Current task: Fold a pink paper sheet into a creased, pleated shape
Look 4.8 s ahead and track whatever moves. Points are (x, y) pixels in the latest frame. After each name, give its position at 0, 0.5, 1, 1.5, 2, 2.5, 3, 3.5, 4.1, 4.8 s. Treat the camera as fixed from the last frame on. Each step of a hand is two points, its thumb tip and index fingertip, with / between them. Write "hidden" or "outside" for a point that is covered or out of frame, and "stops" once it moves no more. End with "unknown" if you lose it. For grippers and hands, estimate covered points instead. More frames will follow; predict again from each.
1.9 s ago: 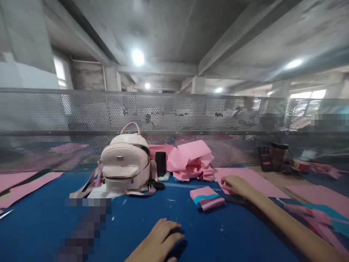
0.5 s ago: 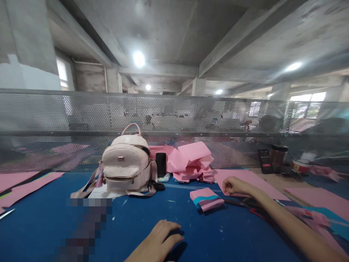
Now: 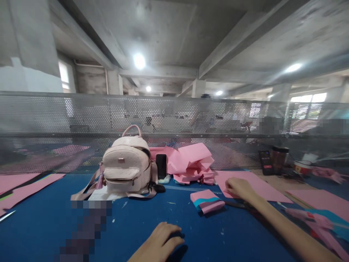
pink paper sheet: (250, 183) (250, 183) (251, 173) (204, 178) (186, 221) (185, 247) (190, 253) (188, 245) (180, 237) (182, 251)
left hand: outside/(186, 242) outside/(186, 242) outside/(186, 244) (167, 230)/(160, 194) unknown
right hand: (225, 188)/(224, 185) (226, 182)/(227, 180) (255, 158)/(251, 158) (233, 170)/(225, 163) (213, 161)/(206, 159) (203, 231)/(201, 238) (216, 235)/(216, 244) (198, 218)/(195, 224) (197, 215)/(193, 222) (209, 251)/(199, 234)

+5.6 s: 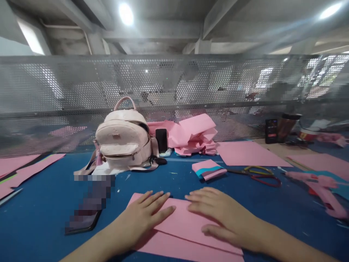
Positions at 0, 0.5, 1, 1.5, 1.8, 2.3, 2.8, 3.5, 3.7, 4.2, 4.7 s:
pink paper sheet: (184, 226) (177, 222) (176, 223) (181, 229) (177, 231) (174, 230) (178, 229) stops
left hand: (155, 227)/(177, 209) (149, 213)/(165, 204) (147, 214)/(165, 203) (150, 216)/(166, 204) (149, 219)/(163, 207) (146, 221)/(162, 208) (148, 220)/(166, 208) (148, 222)/(165, 215) (146, 220)/(164, 215) stops
right hand: (202, 236)/(186, 211) (202, 225)/(186, 205) (201, 222)/(186, 205) (203, 214)/(190, 204) (202, 211)/(189, 204) (200, 210)/(187, 204) (203, 213)/(189, 206) (208, 218)/(192, 212) stops

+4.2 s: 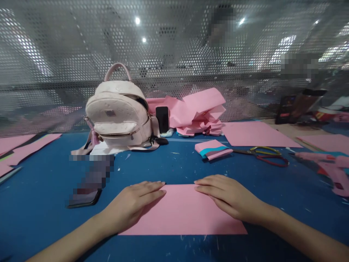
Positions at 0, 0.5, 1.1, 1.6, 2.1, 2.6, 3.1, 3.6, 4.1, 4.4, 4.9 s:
right hand: (212, 195)/(195, 190) (212, 195)/(194, 189) (210, 196)/(193, 190) (207, 209)/(189, 191) (207, 214)/(190, 191) (208, 217)/(190, 192) (209, 218)/(191, 193) (209, 217)/(191, 193) (208, 214)/(190, 192) stops

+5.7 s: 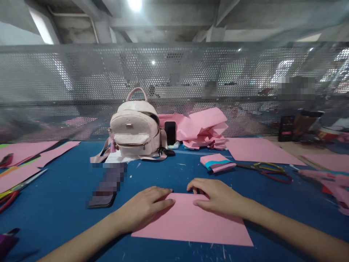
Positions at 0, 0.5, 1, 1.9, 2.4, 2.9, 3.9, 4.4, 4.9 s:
pink paper sheet: (187, 215) (197, 225) (199, 202) (187, 192) (188, 196) (187, 195) stops
left hand: (165, 208)/(176, 200) (158, 198)/(170, 179) (166, 176)/(170, 187) (171, 177)/(175, 195) (167, 175)/(168, 169) (166, 174)/(167, 167) (168, 175)/(168, 166) (173, 181)/(176, 190) (172, 180)/(174, 191)
right hand: (198, 203)/(190, 193) (198, 215)/(197, 206) (209, 201)/(194, 186) (203, 200)/(184, 186) (202, 200)/(184, 189) (203, 199)/(184, 188) (202, 198)/(184, 189) (202, 192)/(187, 191) (202, 191)/(186, 193)

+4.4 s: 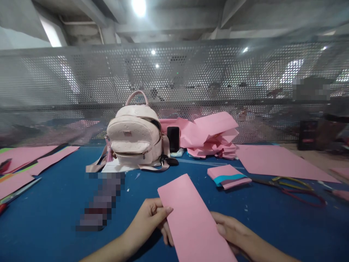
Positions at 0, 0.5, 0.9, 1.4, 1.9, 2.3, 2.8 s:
pink paper sheet: (194, 226) (192, 224) (192, 223) (192, 224) (192, 224) (179, 221) outside
left hand: (175, 206)/(178, 217) (173, 205)/(176, 218) (173, 204)/(177, 218) (172, 202)/(176, 210) (185, 231)/(187, 215) (169, 197)/(172, 184) (190, 242)/(205, 245)
right hand: (212, 226)/(192, 217) (213, 226)/(191, 219) (212, 225)/(191, 219) (210, 228)/(191, 221) (210, 227)/(192, 213) (214, 224)/(202, 198) outside

